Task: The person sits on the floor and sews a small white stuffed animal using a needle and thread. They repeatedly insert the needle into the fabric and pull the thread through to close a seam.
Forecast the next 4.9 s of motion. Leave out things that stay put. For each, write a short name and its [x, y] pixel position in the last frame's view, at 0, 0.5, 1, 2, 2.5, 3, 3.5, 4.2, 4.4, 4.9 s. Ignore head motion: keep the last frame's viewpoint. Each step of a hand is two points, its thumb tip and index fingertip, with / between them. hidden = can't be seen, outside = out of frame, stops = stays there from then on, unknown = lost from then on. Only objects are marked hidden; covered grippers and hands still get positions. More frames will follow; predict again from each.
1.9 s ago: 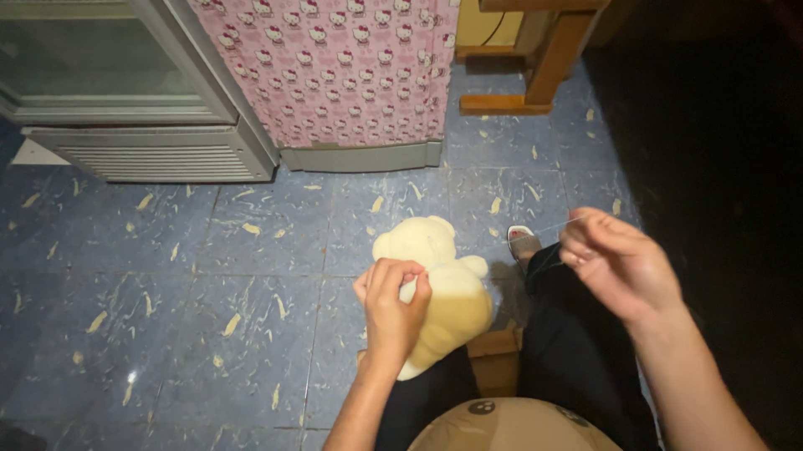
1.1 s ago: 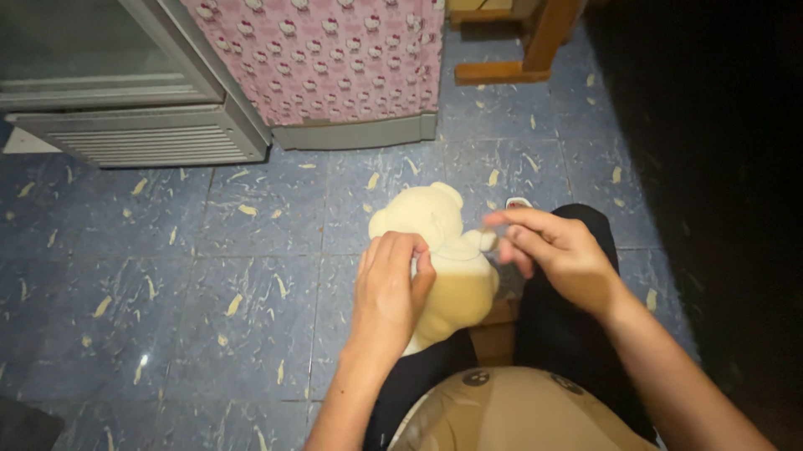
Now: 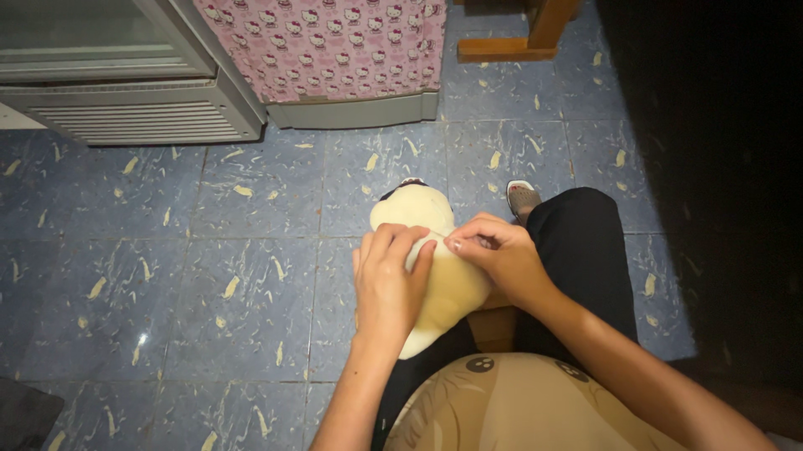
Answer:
left hand: [431, 247]/[425, 231] [430, 244]/[424, 237] [425, 241]/[420, 237] [437, 250]/[433, 244] [425, 249]/[418, 246] [433, 251]/[426, 241] stops
right hand: [455, 247]/[453, 246] [462, 246]/[460, 243] [456, 248]/[458, 245] [446, 246]/[449, 240] [448, 250]/[444, 241] [457, 241]/[455, 235] [462, 235]/[453, 231] [455, 228]/[443, 227] [459, 229]/[444, 227] [450, 233]/[443, 233]

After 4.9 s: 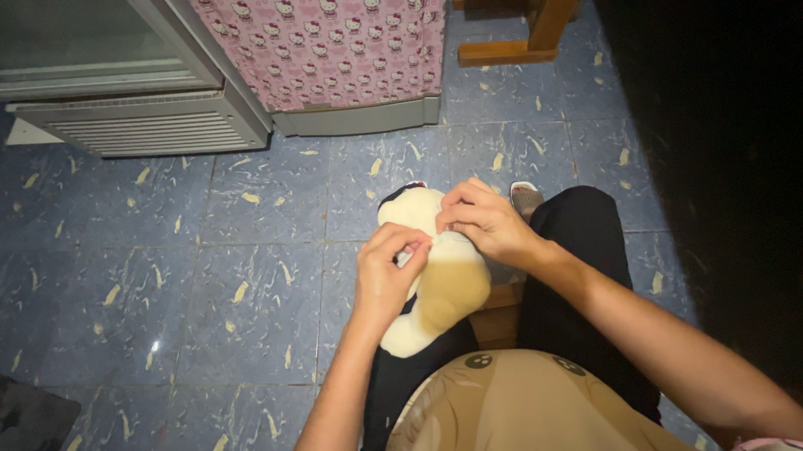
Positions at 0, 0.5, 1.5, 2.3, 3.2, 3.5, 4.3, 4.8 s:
cream plush teddy bear: [435, 264] [434, 263] [434, 260] [435, 261] [431, 264] [419, 253] [431, 258] [433, 261]
right hand: [449, 226]/[442, 226] [449, 230]/[441, 229] [460, 220]/[446, 219] [465, 234]/[463, 229] [454, 237]/[452, 231] [441, 232]/[440, 230] [446, 225]/[437, 225] [445, 231]/[442, 231]

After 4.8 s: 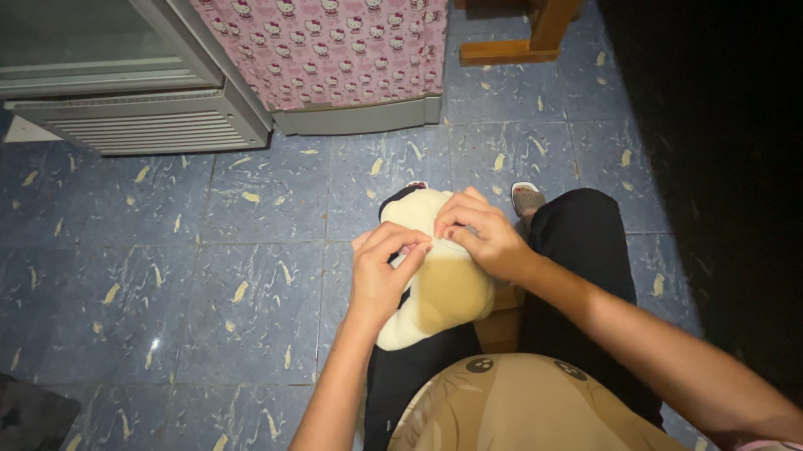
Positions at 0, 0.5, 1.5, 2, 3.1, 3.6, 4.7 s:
sewing needle with light blue thread: [435, 238] [440, 232] [445, 243] [453, 237] [422, 240] [624, 137] [621, 158]
left hand: [428, 249]/[424, 243] [430, 244]/[426, 238] [434, 252]/[434, 242] [430, 251]/[429, 244] [426, 238]/[423, 231] [412, 236]/[409, 232] [421, 242]/[416, 239]
right hand: [448, 235]/[445, 234] [448, 233]/[453, 220] [454, 239]/[455, 237] [466, 237]/[462, 232] [426, 239]/[425, 231] [628, 132]/[633, 125] [625, 159]/[626, 159]

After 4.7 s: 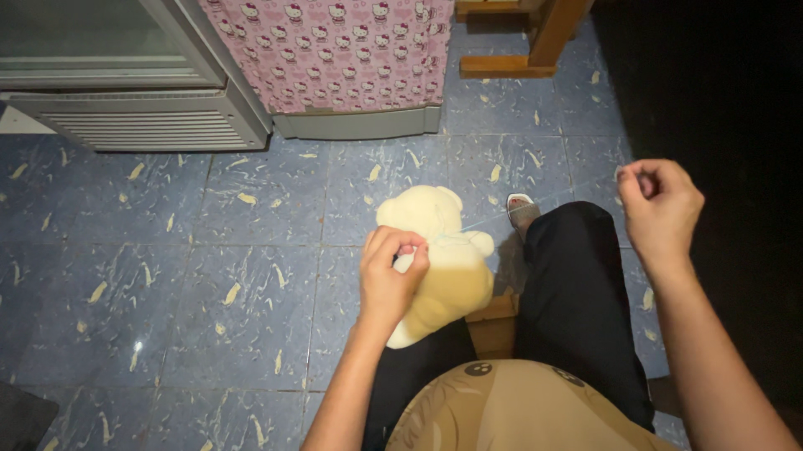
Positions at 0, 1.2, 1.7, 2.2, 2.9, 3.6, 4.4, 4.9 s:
sewing needle with light blue thread: [619, 173] [495, 268] [506, 211] [474, 236] [472, 245] [482, 273] [497, 250] [508, 233]
left hand: [422, 250]/[418, 247] [433, 256]/[428, 254] [435, 255]/[430, 253] [416, 253]/[413, 248] [401, 252]/[398, 246] [410, 255]/[407, 249] stops
right hand: [623, 174]/[624, 175] [502, 274]/[505, 267] [510, 219]/[512, 214] [488, 251]/[477, 238] [490, 253]/[484, 242] [479, 296]/[463, 285] [765, 170]/[764, 160] [520, 243]/[514, 228]

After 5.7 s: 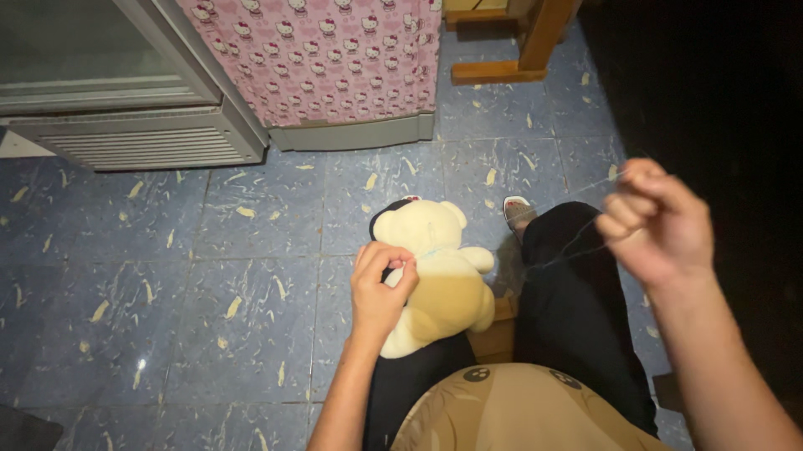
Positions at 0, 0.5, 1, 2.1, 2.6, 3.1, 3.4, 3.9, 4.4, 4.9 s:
cream plush teddy bear: [430, 273] [423, 274] [421, 271] [411, 262] [411, 274] [410, 280] [410, 276] [414, 283] stops
sewing needle with light blue thread: [619, 179] [750, 124] [536, 212] [437, 245] [440, 244] [407, 243] [417, 245] [420, 257] [423, 256] [440, 250]
left hand: [411, 264]/[408, 261] [413, 264]/[407, 262] [409, 261]/[406, 256] [407, 282]/[391, 272] [403, 259]/[397, 248] [407, 270]/[392, 257] [406, 272]/[403, 249] [409, 265]/[407, 261] [415, 274]/[410, 265] [405, 263]/[401, 248]
right hand: [643, 179]/[635, 183] [776, 131]/[770, 148] [544, 215]/[543, 196] [442, 252]/[435, 238] [441, 256]/[443, 237] [416, 245]/[413, 238] [423, 248]/[424, 241] [431, 259]/[431, 252] [430, 258]/[432, 251] [457, 255]/[447, 244]

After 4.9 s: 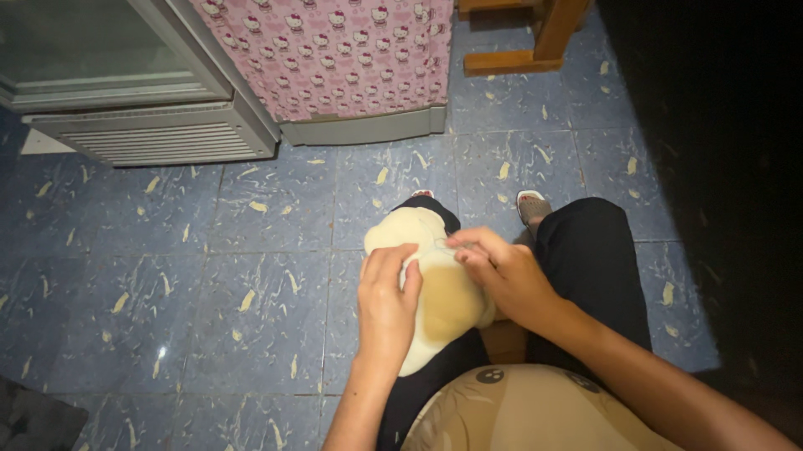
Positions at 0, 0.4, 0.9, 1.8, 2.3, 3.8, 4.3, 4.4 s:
sewing needle with light blue thread: [449, 249] [432, 257] [431, 264] [432, 263] [431, 262] [426, 258] [436, 252] [439, 250]
left hand: [413, 264]/[410, 248] [413, 265]/[410, 255] [413, 263]/[407, 256] [427, 271]/[425, 263] [421, 268]/[414, 264] [416, 268]/[413, 259] [419, 262]/[418, 254] [417, 261]/[418, 253]
right hand: [468, 255]/[457, 243] [445, 264]/[446, 254] [442, 272]/[450, 266] [438, 264]/[445, 263] [446, 267]/[442, 260] [436, 259]/[432, 256] [447, 253]/[450, 246] [451, 253]/[447, 249]

